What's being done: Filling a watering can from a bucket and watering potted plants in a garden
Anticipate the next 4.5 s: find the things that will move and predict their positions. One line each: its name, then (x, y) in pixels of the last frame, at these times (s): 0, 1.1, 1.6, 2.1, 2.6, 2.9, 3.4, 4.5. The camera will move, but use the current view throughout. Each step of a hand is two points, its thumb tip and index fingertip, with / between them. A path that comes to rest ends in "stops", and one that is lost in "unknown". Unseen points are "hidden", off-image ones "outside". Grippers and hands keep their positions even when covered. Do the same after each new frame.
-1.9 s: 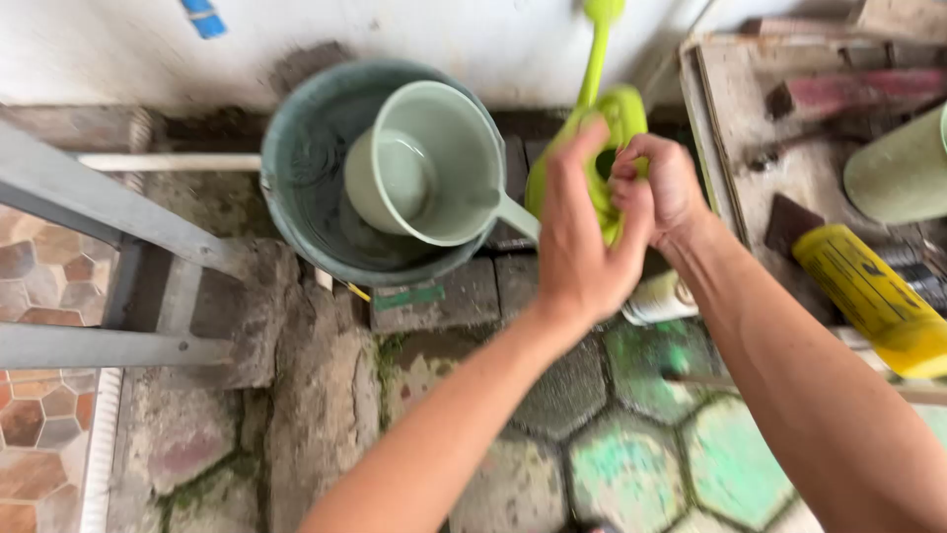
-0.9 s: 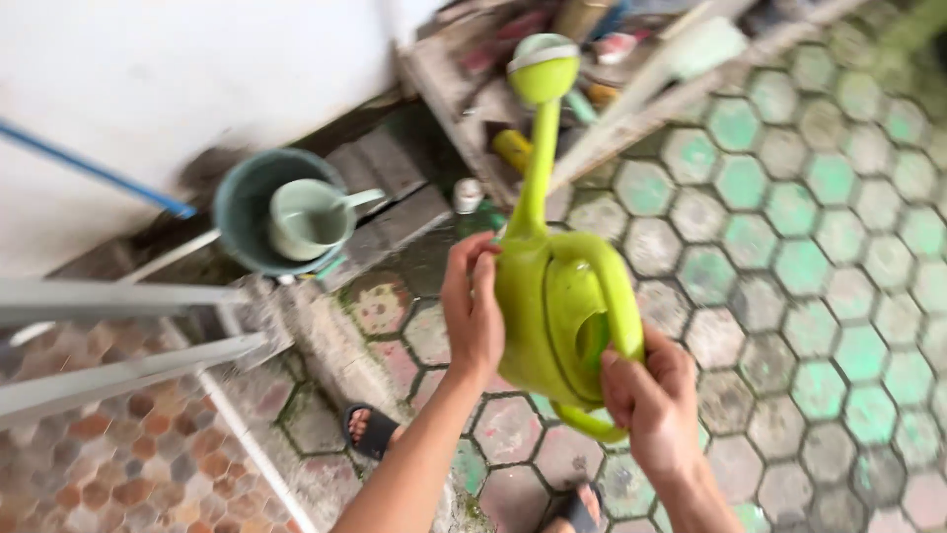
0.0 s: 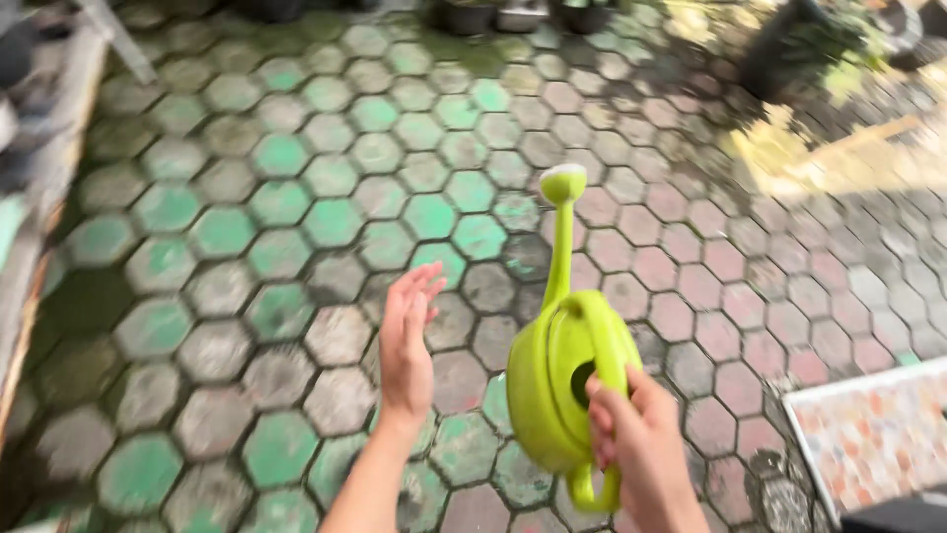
lime green watering can: (570, 378) outside outside outside outside outside outside outside
left hand: (417, 295)/(430, 271) outside outside outside outside outside outside outside
right hand: (589, 384)/(593, 398) outside outside outside outside outside outside outside

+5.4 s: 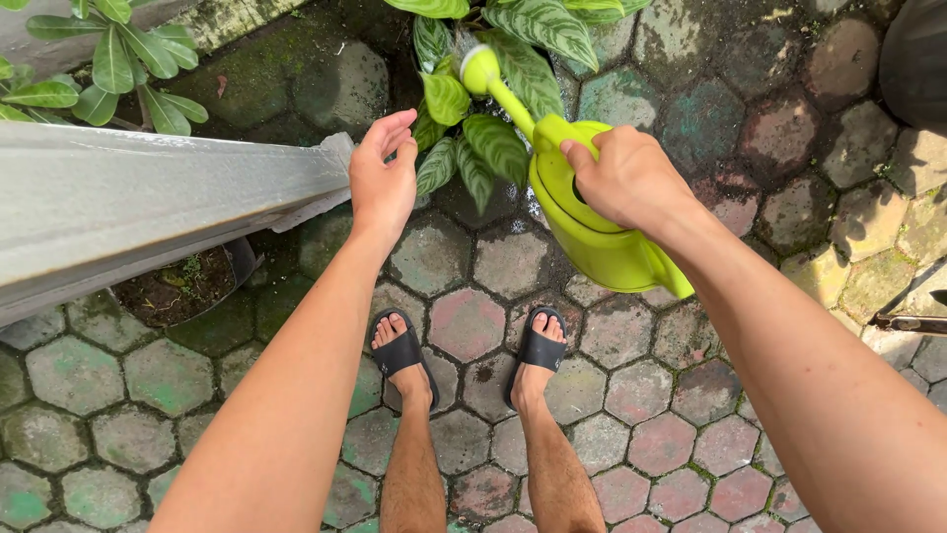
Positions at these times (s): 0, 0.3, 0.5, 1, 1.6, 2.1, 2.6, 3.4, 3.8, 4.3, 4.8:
lime green watering can: (592, 207) (578, 217) (590, 243) (616, 234) (589, 263) (567, 194) (640, 251) (638, 223) (611, 266) (582, 187) (670, 248)
left hand: (409, 146)/(416, 113) (405, 144)/(409, 111) (407, 141)/(409, 106) (394, 143)/(396, 111) (406, 96)/(405, 61) (372, 94)/(357, 24) (386, 106)/(373, 46) (392, 115)/(381, 56) (395, 101)/(376, 52) (382, 84)/(356, 48) (371, 85)/(345, 48)
right hand: (567, 150)/(591, 169) (563, 142)/(579, 181) (564, 179)/(589, 222) (613, 167)/(631, 209) (563, 195)/(592, 227) (581, 125)/(611, 191) (615, 175)/(660, 211) (663, 134)/(693, 195) (589, 189)/(629, 211) (616, 111)/(635, 37) (679, 152)/(692, 117)

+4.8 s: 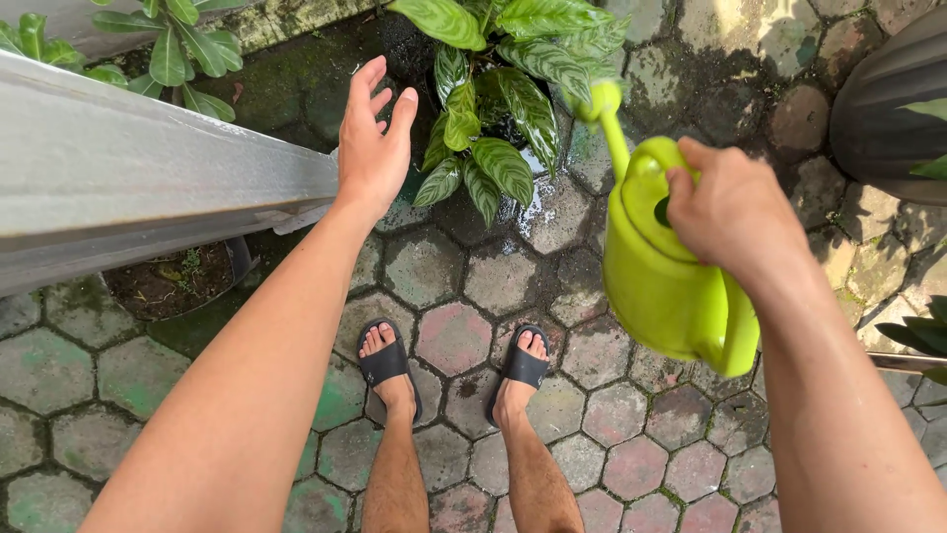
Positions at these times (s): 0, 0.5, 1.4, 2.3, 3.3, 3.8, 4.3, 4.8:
lime green watering can: (663, 255) (579, 252) (620, 261) (593, 268) (553, 213) (600, 194) (608, 288) (604, 254)
left hand: (407, 95)/(384, 61) (412, 110)/(388, 74) (418, 113)/(400, 75) (438, 117)/(421, 79) (415, 122)/(392, 75) (411, 124)/(394, 77) (413, 137)/(397, 92) (417, 141)/(402, 95)
right hand: (675, 171)/(684, 144) (585, 181)/(588, 151) (630, 189)/(639, 166) (595, 190)/(599, 169) (572, 146)/(565, 105) (627, 108)/(632, 101) (604, 201)/(606, 183) (614, 154)/(623, 165)

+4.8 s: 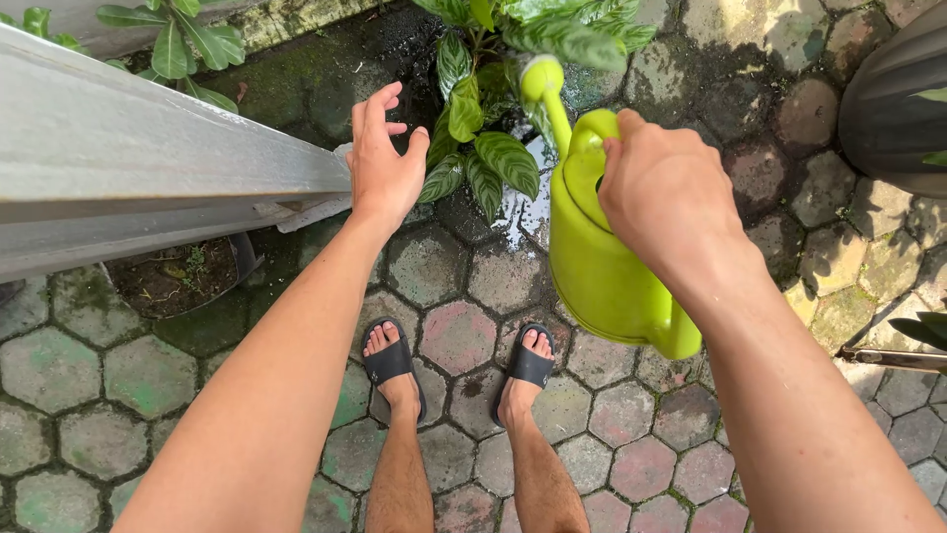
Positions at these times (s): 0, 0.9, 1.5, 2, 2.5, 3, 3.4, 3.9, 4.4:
lime green watering can: (607, 244) (630, 238) (576, 223) (624, 251) (599, 204) (631, 247) (600, 195) (620, 213) (626, 183)
left hand: (418, 135)/(402, 88) (411, 130)/(396, 84) (407, 125)/(390, 80) (404, 123)/(389, 78) (397, 123)/(386, 77) (405, 122)/(397, 80) (407, 129)/(399, 86) (406, 128)/(400, 86) (417, 138)/(410, 95)
right hand: (615, 141)/(625, 153) (635, 137)/(644, 125) (599, 145)/(604, 119) (609, 153)/(615, 138) (625, 107)/(640, 85) (611, 149)/(615, 136) (601, 97)/(611, 78) (605, 115)/(610, 105) (589, 97)/(597, 73)

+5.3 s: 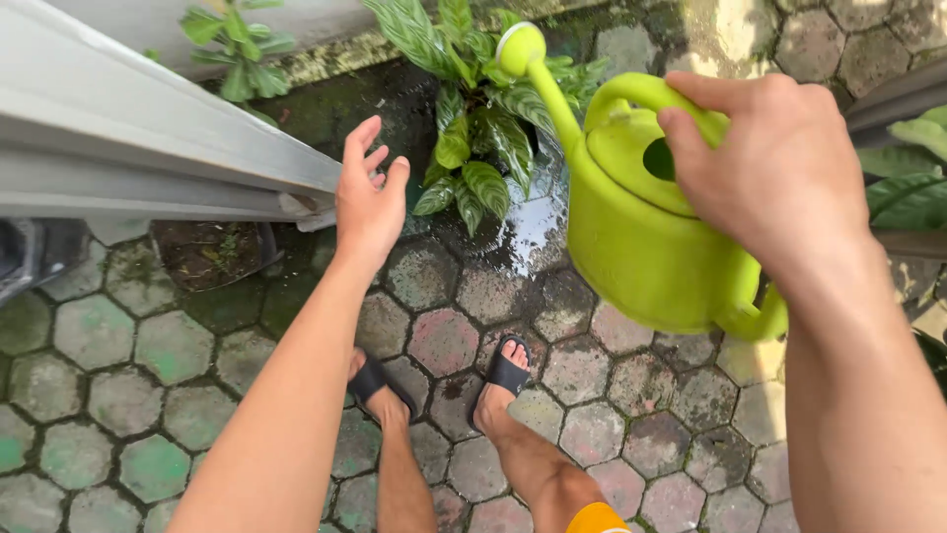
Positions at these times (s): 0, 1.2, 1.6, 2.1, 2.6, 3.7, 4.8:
lime green watering can: (651, 215) outside hidden hidden outside outside outside
left hand: (402, 163)/(376, 122) outside outside outside outside outside outside
right hand: (684, 116)/(674, 83) outside unknown

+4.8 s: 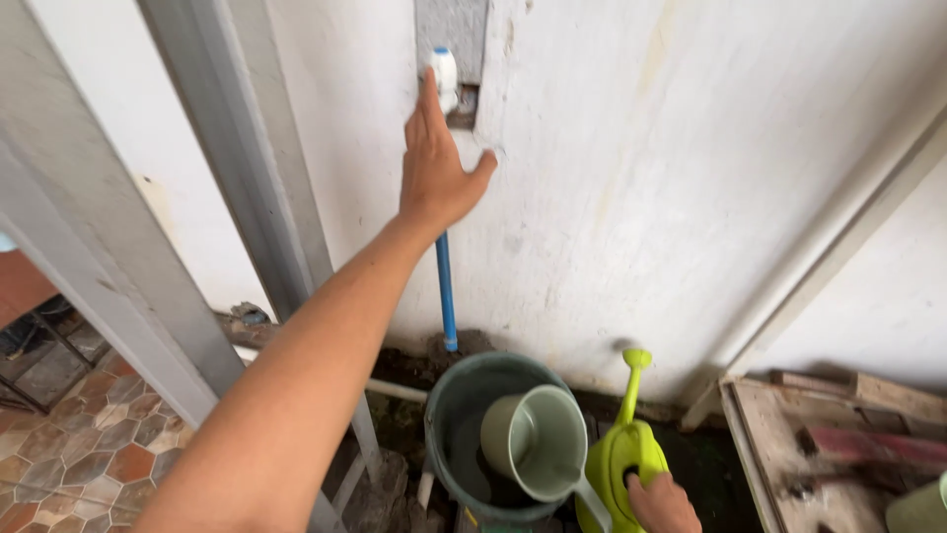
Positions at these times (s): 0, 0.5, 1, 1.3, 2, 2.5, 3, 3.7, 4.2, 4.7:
lime green watering can: (624, 474) (624, 496) (629, 476) stops
pale green water dipper: (537, 441) (537, 441) (542, 439) (531, 418) (507, 402) (508, 391) (504, 389) (515, 392) (521, 399) (520, 404)
blue hose: (445, 281) (445, 281) (445, 281) (449, 260) (471, 276) (469, 268) (468, 260) stops
right hand: (629, 476)/(656, 490) (636, 502)/(676, 493) (572, 501)/(587, 513) (552, 482)/(570, 497) (527, 446)/(543, 463) (522, 440)/(530, 432) (517, 445)/(529, 430) (520, 446)/(538, 431) stops

